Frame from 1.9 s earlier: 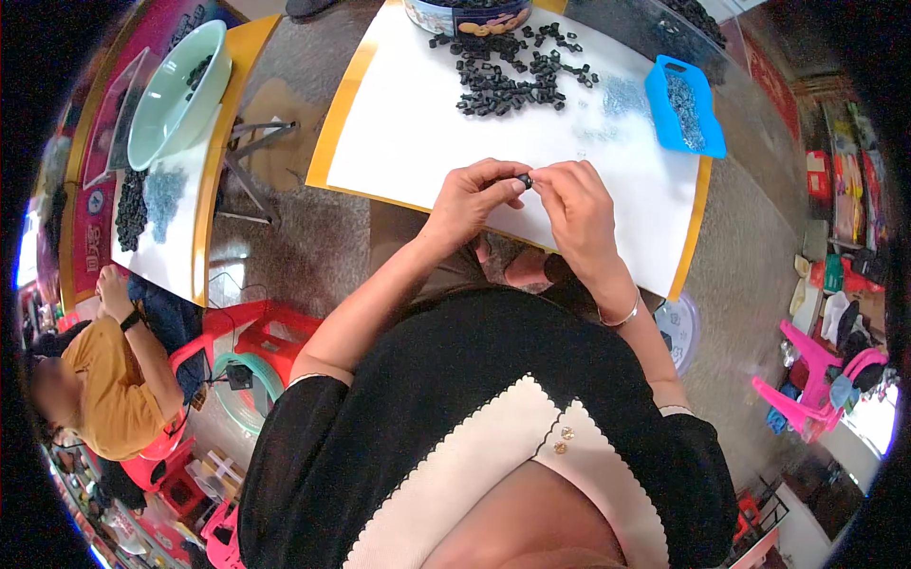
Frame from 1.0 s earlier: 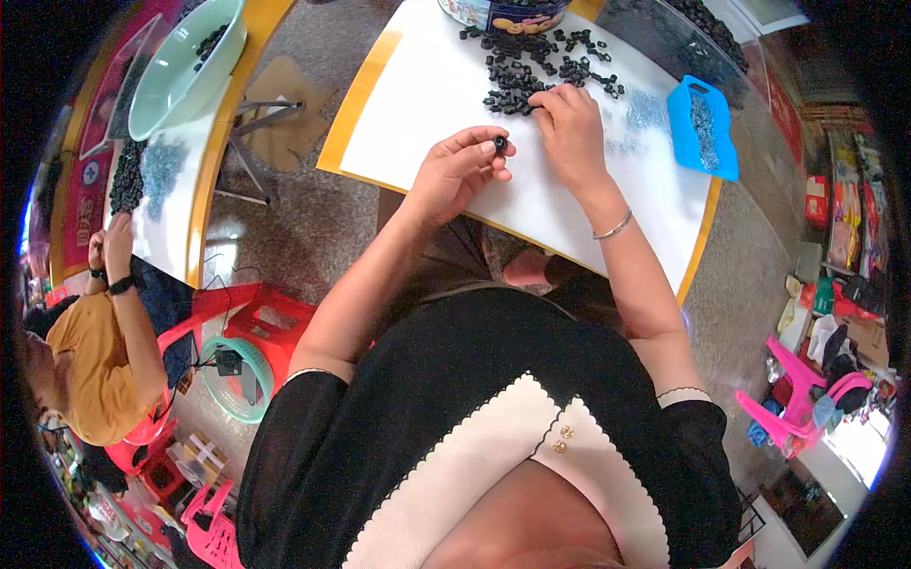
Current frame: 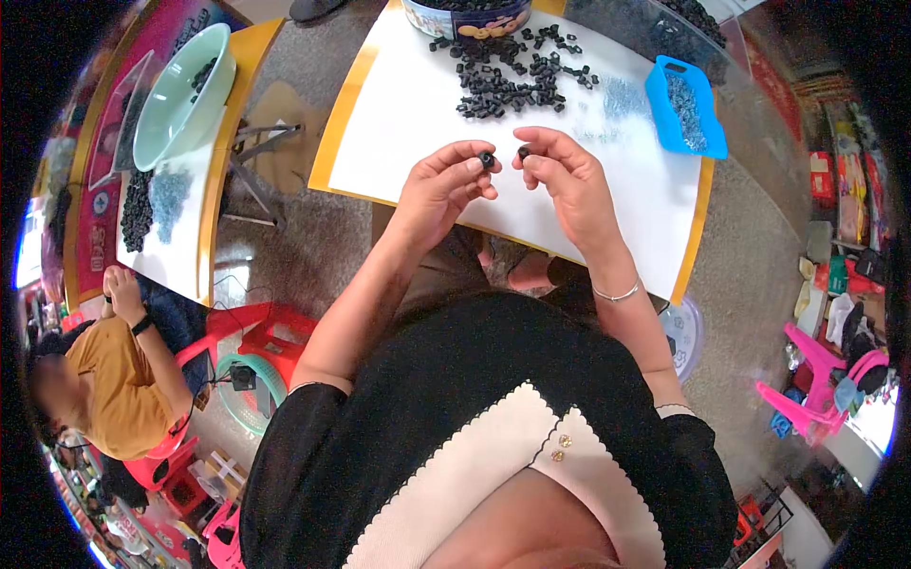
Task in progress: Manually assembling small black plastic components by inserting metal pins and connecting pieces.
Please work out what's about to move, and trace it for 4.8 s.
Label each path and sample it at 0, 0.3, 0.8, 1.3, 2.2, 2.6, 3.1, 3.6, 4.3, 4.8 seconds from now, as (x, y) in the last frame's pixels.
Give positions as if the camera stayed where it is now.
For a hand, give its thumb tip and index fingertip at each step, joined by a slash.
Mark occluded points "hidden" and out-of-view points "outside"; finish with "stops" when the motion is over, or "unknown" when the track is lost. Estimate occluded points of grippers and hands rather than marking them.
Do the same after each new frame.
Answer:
black plastic barrel housing: (487, 159) (493, 169) (495, 180) (497, 180) (499, 199) (496, 197) (533, 155) hidden hidden hidden
small black plastic plunger: (524, 152) (515, 168) (503, 182) (504, 183) hidden hidden hidden hidden hidden hidden
left hand: (476, 159)/(488, 148) (484, 170)/(494, 156) (487, 181)/(495, 170) (492, 184)/(495, 170) (494, 195)/(513, 195) (489, 184)/(509, 188) (494, 178)/(515, 169) (448, 140)/(470, 135) (455, 141)/(478, 140) (448, 127)/(473, 124)
right hand: (532, 161)/(521, 148) (526, 171)/(517, 162) (515, 184)/(509, 178) (516, 188)/(514, 183) (502, 209)/(512, 200) (499, 219)/(502, 187) (544, 167)/(539, 147) outside (468, 10)/(463, 1) (495, 61)/(485, 33)

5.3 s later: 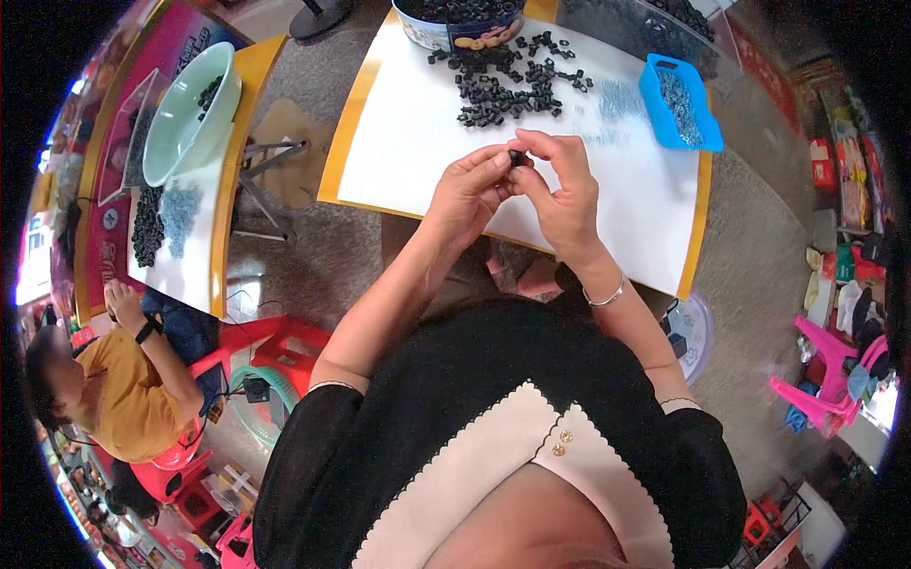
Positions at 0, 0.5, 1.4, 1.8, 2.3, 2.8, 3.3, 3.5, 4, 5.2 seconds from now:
black plastic barrel housing: (517, 158) (521, 179) (498, 176) (509, 176) (501, 202) (468, 158) (469, 158) (471, 159) (477, 174) (477, 169)
small black plastic plunger: hidden hidden hidden hidden hidden hidden (499, 128) (486, 153) (478, 175) (488, 168)
left hand: (502, 152)/(520, 145) (506, 172)/(518, 167) (490, 179)/(496, 168) (499, 179)/(507, 168) (491, 204)/(505, 195) (456, 159)/(465, 147) (458, 162)/(467, 148) (460, 161)/(470, 147) (467, 168)/(478, 159) (469, 168)/(479, 160)
right hand: (523, 173)/(521, 133) (533, 188)/(528, 167) (589, 162)/(591, 154) (530, 183)/(530, 176) (507, 208)/(513, 200) (505, 121)/(506, 114) (504, 134)/(503, 124) (491, 159)/(489, 147) (488, 173)/(485, 164) (491, 175)/(491, 163)

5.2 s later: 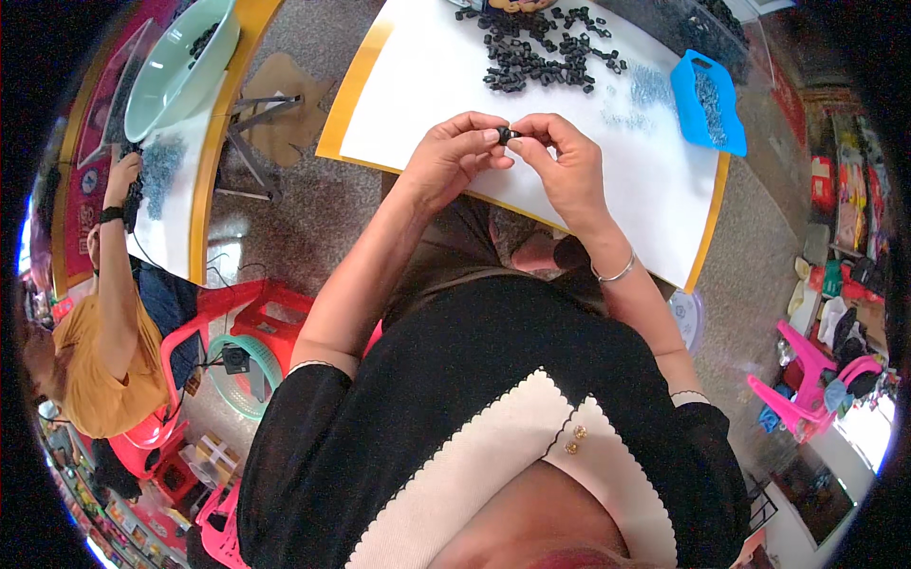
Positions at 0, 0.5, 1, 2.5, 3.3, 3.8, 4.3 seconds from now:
black plastic barrel housing: (503, 135) (505, 137) hidden (525, 158) hidden hidden hidden
small black plastic plunger: (515, 135) (513, 137) hidden (534, 157) hidden hidden hidden
left hand: (494, 132)/(504, 126) (496, 135)/(505, 127) (505, 133)/(514, 131) (513, 152)/(523, 146) (525, 161)/(538, 172) (540, 166)/(545, 192) (540, 170)/(552, 198)
right hand: (518, 144)/(518, 130) (520, 144)/(519, 136) (517, 158)/(508, 137) (540, 163)/(533, 150) (550, 162)/(532, 141) (563, 166)/(533, 156) (559, 174)/(537, 168)

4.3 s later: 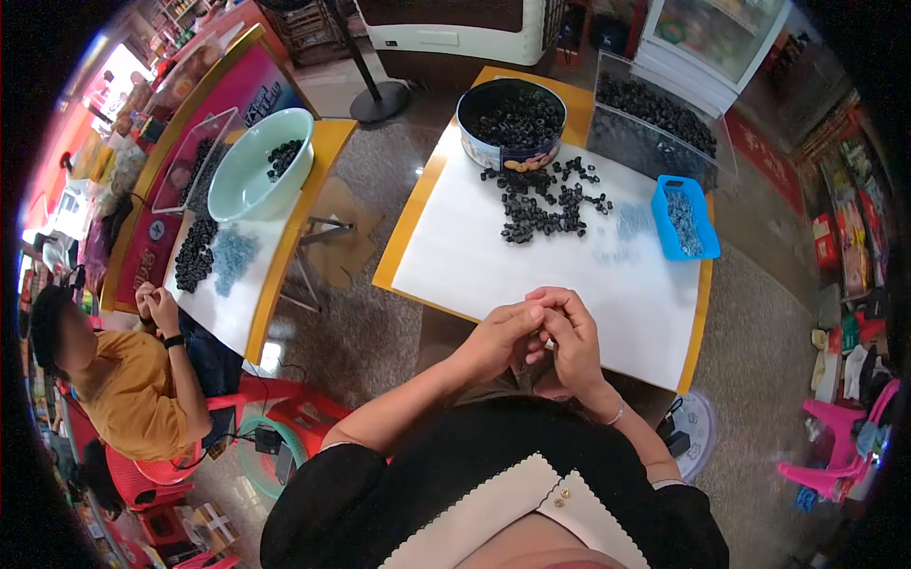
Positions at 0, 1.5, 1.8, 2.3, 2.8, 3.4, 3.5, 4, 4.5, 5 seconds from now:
left hand: (537, 304)/(548, 325) (529, 328)/(536, 329) (532, 328)/(535, 326) (525, 324)/(534, 343) (521, 303)/(532, 303) (521, 306)/(533, 310) (520, 308)/(533, 308) (526, 306)/(540, 302) (536, 307)/(546, 306) (524, 302)/(535, 306)
right hand: (551, 306)/(536, 303) (541, 332)/(556, 332) (542, 326)/(556, 335) (529, 330)/(548, 336) (543, 315)/(541, 301) (550, 318)/(541, 307) (549, 318)/(541, 308) (549, 317)/(547, 305) (539, 320)/(536, 303) (531, 322)/(528, 299)

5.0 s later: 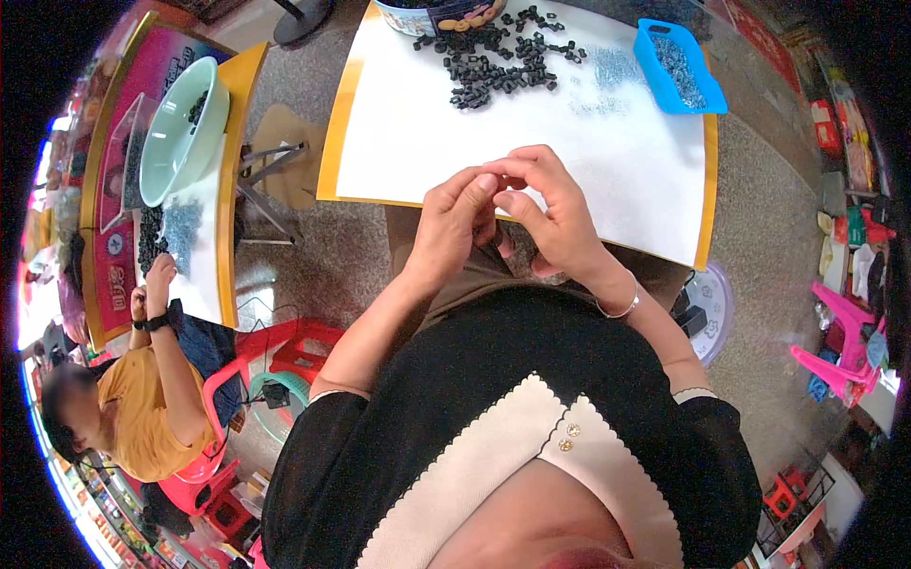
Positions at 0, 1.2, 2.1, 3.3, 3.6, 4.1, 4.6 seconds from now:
black plastic barrel housing: hidden hidden hidden (583, 92) (583, 141) (554, 158) (526, 181)
left hand: (491, 176)/(508, 178) (464, 117)/(475, 115) (483, 127)/(487, 124) (502, 143)/(500, 129) (536, 158)/(536, 151) (539, 156)/(552, 153) (520, 184)/(524, 172)
right hand: (504, 199)/(494, 171) outside outside (577, 100)/(567, 80) (581, 145)/(576, 116) (564, 173)/(562, 143) (588, 175)/(588, 162)

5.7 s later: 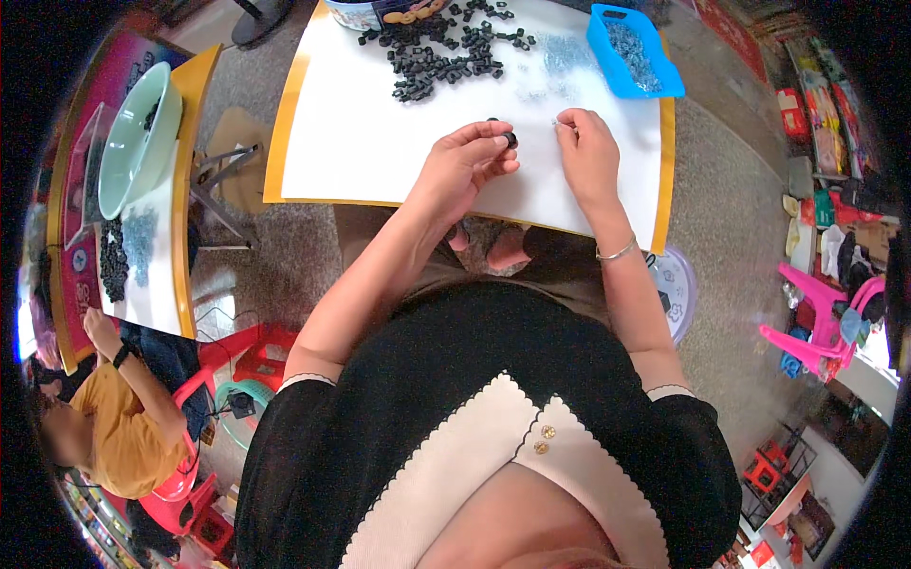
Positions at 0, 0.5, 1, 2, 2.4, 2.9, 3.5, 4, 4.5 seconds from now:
small tangled metal springs: hidden hidden (564, 127) (544, 121) (535, 117) (541, 116) (544, 109) (546, 110) (553, 115)
left hand: (500, 138)/(507, 131) (498, 143)/(506, 135) (519, 135)/(525, 127) (532, 118)/(537, 123) (530, 117)/(533, 121) (533, 112)/(536, 127) (535, 101)/(532, 121) (533, 98)/(527, 118) (517, 94)/(512, 95)
right hand: (560, 122)/(566, 115) (574, 133)/(570, 123) (570, 131)/(562, 123) (549, 129)/(551, 123) (538, 121)/(541, 127) (548, 120)/(547, 119) (549, 115)/(546, 114) (552, 117)/(559, 109) (554, 118)/(559, 113)

